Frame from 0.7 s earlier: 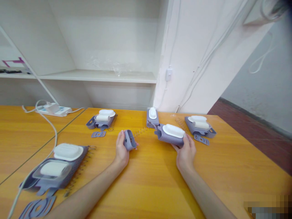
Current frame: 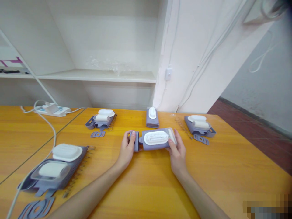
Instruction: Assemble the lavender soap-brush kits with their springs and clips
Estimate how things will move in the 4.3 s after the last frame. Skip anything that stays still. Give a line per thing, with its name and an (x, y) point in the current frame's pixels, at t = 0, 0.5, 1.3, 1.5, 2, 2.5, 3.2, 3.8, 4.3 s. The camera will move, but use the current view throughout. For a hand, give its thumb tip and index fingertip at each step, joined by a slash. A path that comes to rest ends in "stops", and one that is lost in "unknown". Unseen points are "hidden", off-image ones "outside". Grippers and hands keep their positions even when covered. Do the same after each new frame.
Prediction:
lavender soap box with white brush: (157, 139) (154, 139) (153, 143) (152, 143) (150, 146) (157, 141) (160, 154) (171, 164) (209, 169)
lavender end cap with spring: (135, 141) (134, 141) (135, 142) (134, 142) (132, 146) (143, 145) (163, 172) (181, 184) (228, 189)
left hand: (134, 133)/(136, 133) (135, 134)/(137, 132) (137, 137)/(136, 131) (136, 136)/(136, 130) (135, 136)/(137, 135) (150, 152)/(146, 136) (159, 191)/(160, 158) (160, 186)/(159, 160) (158, 183)/(157, 158)
right hand: (171, 139)/(175, 130) (170, 139)/(172, 131) (167, 144)/(171, 132) (166, 144)/(170, 132) (166, 147)/(169, 133) unknown

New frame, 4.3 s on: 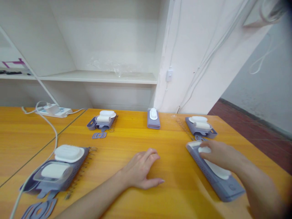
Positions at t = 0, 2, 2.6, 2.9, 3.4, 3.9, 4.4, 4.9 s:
lavender soap box with white brush: (214, 170) (232, 168) stops
lavender end cap with spring: (231, 190) hidden (254, 195) stops
white oval brush head: (198, 119) (193, 118) (175, 121) (170, 135) stops
right hand: (202, 152)/(199, 146) (188, 119)/(197, 119) (173, 124)/(179, 119) (169, 139)/(173, 133) (190, 124)/(195, 123) (189, 125)/(195, 122) stops

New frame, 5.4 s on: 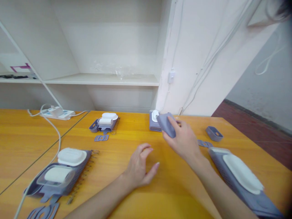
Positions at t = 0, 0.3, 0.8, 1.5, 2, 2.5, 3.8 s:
lavender slotted soap box body: (167, 125) (153, 146) (153, 151) (149, 143) (146, 140) stops
clear plastic cover: (185, 147) (185, 147) (185, 147) (185, 140) (185, 135) (193, 131) hidden
white roller: (185, 145) (185, 145) hidden hidden (185, 136) (193, 133) (184, 147)
left hand: (155, 165)/(152, 149) (147, 148)/(146, 138) (155, 159)/(152, 142) (147, 158)/(152, 149) (148, 149)/(146, 139) (148, 148)/(144, 137) (151, 149)/(146, 136)
right hand: (166, 131)/(170, 118) (152, 151)/(154, 138) (169, 138)/(169, 132) (170, 139)/(177, 132) (181, 131)/(181, 131) (199, 123)/(184, 126) (178, 129)/(179, 142)

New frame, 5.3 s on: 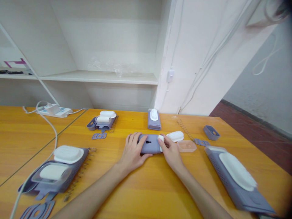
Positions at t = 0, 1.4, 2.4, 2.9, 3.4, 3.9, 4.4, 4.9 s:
lavender slotted soap box body: (148, 144) (144, 135) (152, 145) (149, 141) (151, 144) (152, 147) (152, 146) (152, 144)
clear plastic cover: (186, 147) hidden (174, 135) (164, 140) (166, 144) (164, 148) (164, 146) (165, 144)
white roller: (161, 142) (154, 130) (165, 145) (162, 140) (163, 143) (164, 147) (165, 145) (164, 143)
left hand: (151, 153)/(148, 136) (146, 143)/(137, 130) (153, 155)/(148, 138) (151, 150)/(145, 135) (153, 154)/(147, 137) (153, 158)/(148, 141) (154, 156)/(148, 141) (154, 155)/(148, 139)
right hand: (160, 139)/(158, 135) (176, 140)/(180, 132) (184, 128)/(179, 128) (163, 137)/(162, 129) (167, 136)/(164, 133) (164, 140)/(161, 135) (166, 138)/(162, 134) (176, 141)/(173, 133)

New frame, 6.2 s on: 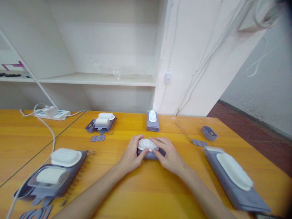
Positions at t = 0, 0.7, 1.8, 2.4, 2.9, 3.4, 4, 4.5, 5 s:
lavender slotted soap box body: (151, 152) (150, 150) (152, 148) (152, 148) (147, 140) (142, 137) stops
white oval brush head: (148, 145) (148, 144) (152, 142) (152, 142) (145, 135) (140, 132) stops
clear plastic cover: hidden hidden hidden hidden (159, 140) (154, 135) stops
white roller: hidden hidden hidden hidden (159, 139) (154, 135) stops
metal coil spring: (183, 130) (183, 130) (183, 130) (183, 130) (183, 130) (165, 138) (158, 144) (165, 142) (167, 136)
flat lavender clip plate: (199, 143) (199, 143) (199, 143) (199, 143) (199, 143) (199, 143) (199, 143) (199, 143) (157, 170)
left hand: (146, 149)/(145, 137) (150, 153)/(141, 144) (150, 153)/(144, 140) (150, 151)/(144, 142) (142, 143)/(136, 135) (137, 140)/(131, 134) (154, 165)/(157, 159) (160, 170)/(156, 159) (157, 168)/(158, 162)
right hand: (154, 150)/(149, 139) (153, 150)/(153, 138) (155, 147)/(156, 140) (157, 145)/(157, 137) (180, 139)/(187, 134) (164, 145)/(164, 147) (168, 144)/(165, 144) (168, 144)/(170, 146) (165, 138)/(162, 134)

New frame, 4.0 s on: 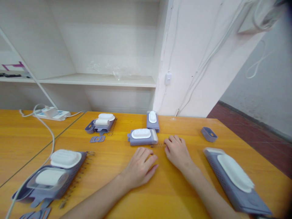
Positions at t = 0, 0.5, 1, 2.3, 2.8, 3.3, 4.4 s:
metal coil spring: (159, 145) (165, 143) (168, 137) (164, 146) (160, 160) (161, 156) (163, 154)
flat lavender clip plate: (200, 144) (200, 144) (157, 172) (149, 150) (147, 148) stops
left hand: (155, 166)/(157, 160) (160, 172)/(156, 160) (157, 169)/(158, 163) (149, 148)/(149, 146) (150, 150)/(149, 142) (147, 147)/(147, 142) (149, 151)/(149, 142)
right hand: (169, 145)/(165, 145) (168, 145)/(170, 147) (165, 139)/(162, 135) (155, 149)/(154, 146) (152, 154)/(149, 147) (152, 153)/(150, 145) (151, 154)/(152, 149)

